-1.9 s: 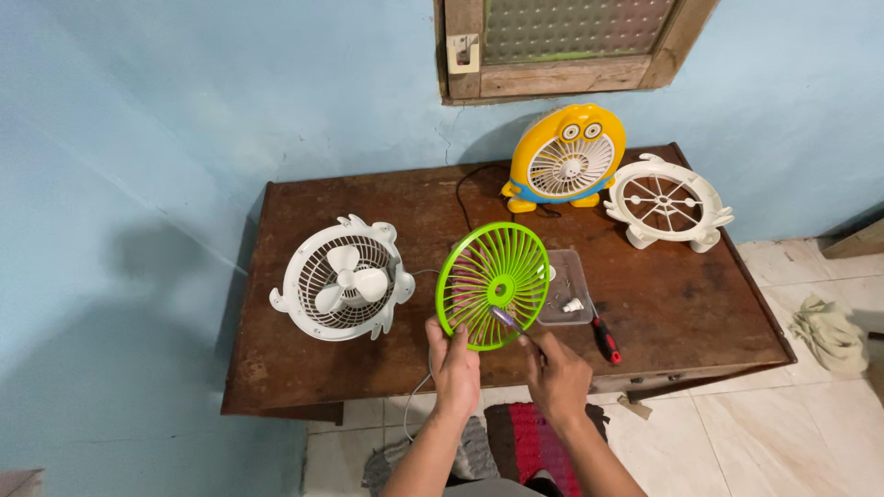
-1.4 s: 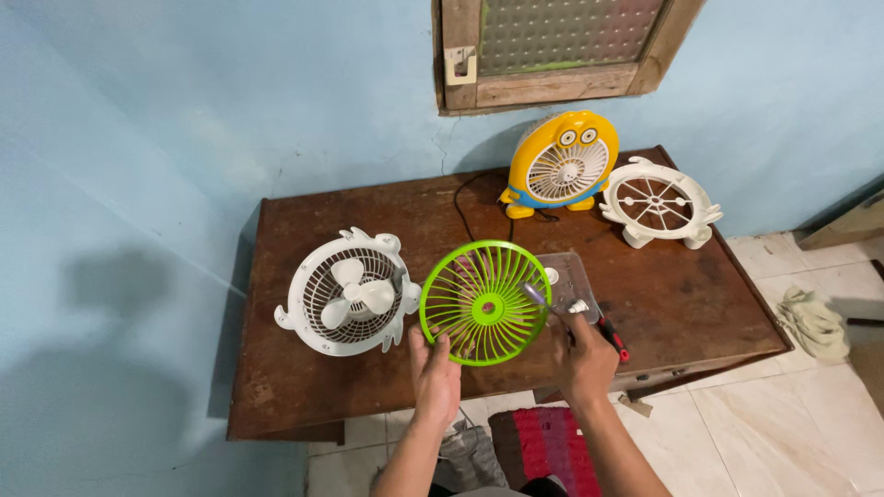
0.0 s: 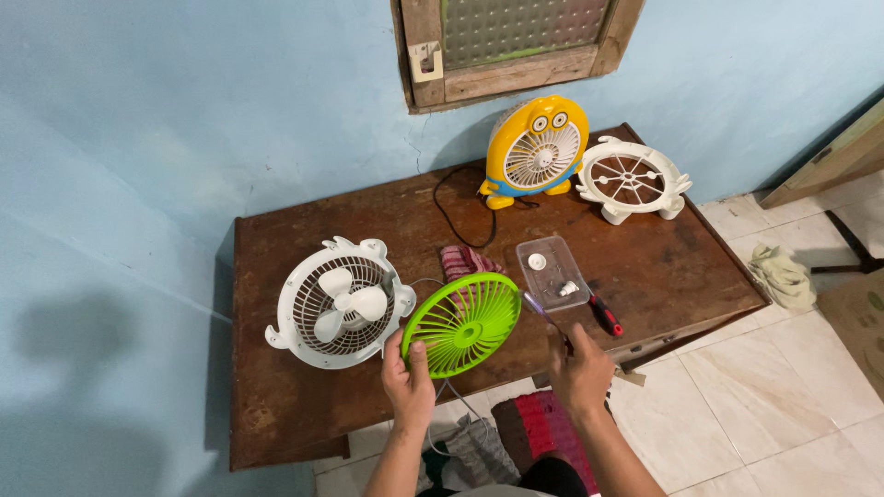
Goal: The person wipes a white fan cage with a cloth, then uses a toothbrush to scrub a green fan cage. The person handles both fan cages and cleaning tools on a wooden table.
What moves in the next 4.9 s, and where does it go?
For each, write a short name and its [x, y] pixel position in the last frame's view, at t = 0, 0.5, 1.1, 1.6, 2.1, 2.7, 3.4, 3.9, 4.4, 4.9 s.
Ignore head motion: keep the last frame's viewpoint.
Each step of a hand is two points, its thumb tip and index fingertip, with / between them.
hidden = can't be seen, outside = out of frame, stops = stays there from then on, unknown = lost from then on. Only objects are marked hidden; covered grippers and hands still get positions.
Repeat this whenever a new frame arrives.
green fan cage: [463, 326] [454, 324] [460, 326] [454, 332] [455, 338] [461, 360] [454, 327] [445, 340] [469, 339] [516, 317]
purple toothbrush: [546, 316] [529, 327] [528, 307] [512, 321] [511, 331] [535, 325] [527, 317] [491, 346] [510, 347] [550, 319]
left hand: [417, 343]/[414, 326] [412, 339]/[411, 323] [424, 345]/[420, 330] [423, 344]/[419, 329] [424, 344]/[421, 328] [447, 341]/[445, 325] [423, 341]/[415, 324] [431, 343]/[423, 334] [457, 342]/[449, 335] [509, 323]/[501, 311]
right hand: [550, 330]/[563, 341] [536, 340]/[549, 349] [537, 329]/[540, 323] [522, 340]/[531, 343] [521, 344]/[532, 348] [519, 347]/[535, 338] [517, 329]/[510, 329] [497, 348]/[508, 356] [519, 356]/[527, 362] [562, 323]/[569, 328]

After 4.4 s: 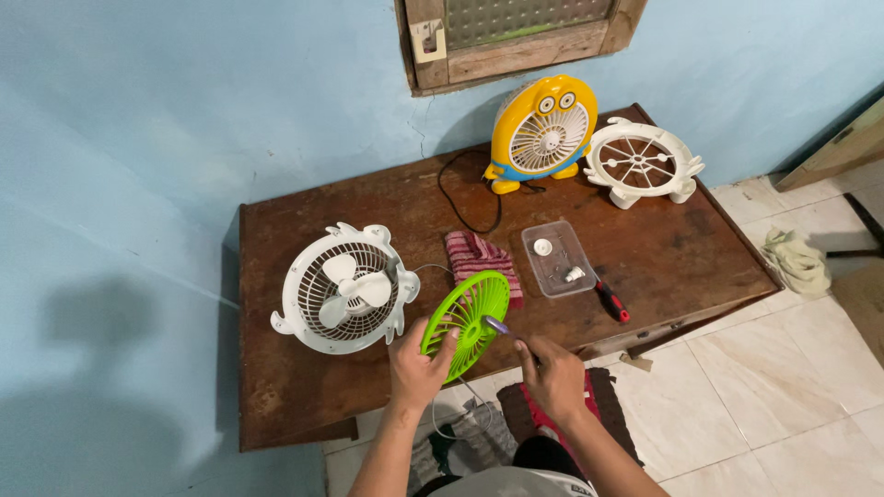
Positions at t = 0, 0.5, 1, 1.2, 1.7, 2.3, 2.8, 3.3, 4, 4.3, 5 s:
green fan cage: [467, 326] [515, 304] [547, 298] [555, 298] [571, 304] [585, 303] [592, 310] [588, 314] [595, 308] [597, 312] [555, 320]
purple toothbrush: [510, 334] [551, 305] [588, 286] [585, 285] [594, 305] [614, 301] [617, 295] [615, 295] [617, 299] [613, 288] [565, 304]
left hand: [455, 329]/[447, 322] [507, 310]/[499, 298] [540, 302]/[530, 290] [548, 306]/[539, 299] [565, 313]/[554, 304] [581, 308]/[569, 297] [581, 306]/[571, 296] [579, 307]/[566, 303] [587, 299]/[574, 295] [586, 299]/[574, 294] [534, 302]/[517, 281]
right hand: [518, 343]/[527, 348] [562, 310]/[569, 315] [597, 294]/[600, 295] [594, 290]/[600, 297] [605, 311]/[609, 315] [625, 307]/[628, 308] [626, 305]/[625, 302] [625, 306]/[627, 304] [627, 306]/[628, 302] [623, 297]/[627, 296] [574, 311]/[581, 312]

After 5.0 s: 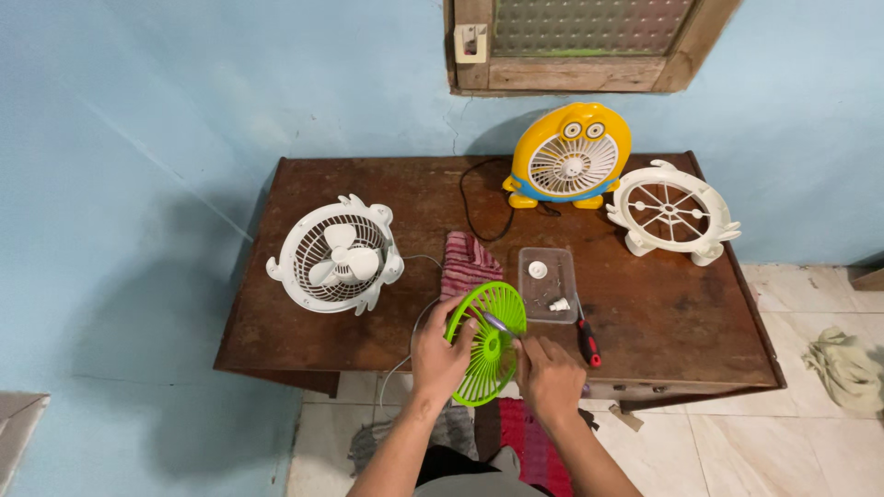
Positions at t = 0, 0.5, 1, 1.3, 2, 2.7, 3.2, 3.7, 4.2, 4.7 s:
green fan cage: [485, 344] [440, 327] [425, 313] [425, 314] [440, 301] [443, 303] [440, 297] [434, 296] [414, 291] [388, 292]
purple toothbrush: [510, 333] [462, 314] [442, 303] [448, 301] [483, 301] [497, 314] [509, 299] [507, 294] [474, 310] [462, 308]
left hand: [471, 320]/[461, 296] [418, 302]/[413, 281] [398, 295]/[393, 275] [406, 292]/[400, 272] [396, 282]/[401, 271] [409, 290]/[410, 278] [399, 287]/[401, 275] [395, 289]/[395, 277] [377, 288]/[378, 275] [342, 293]/[341, 280]
right hand: [516, 342]/[524, 346] [468, 319]/[473, 319] [447, 310]/[452, 311] [453, 309]/[460, 311] [486, 308]/[492, 310] [503, 320]/[512, 330] [510, 311]/[515, 317] [510, 305]/[516, 311] [480, 315]/[489, 320] [461, 314]/[466, 317]

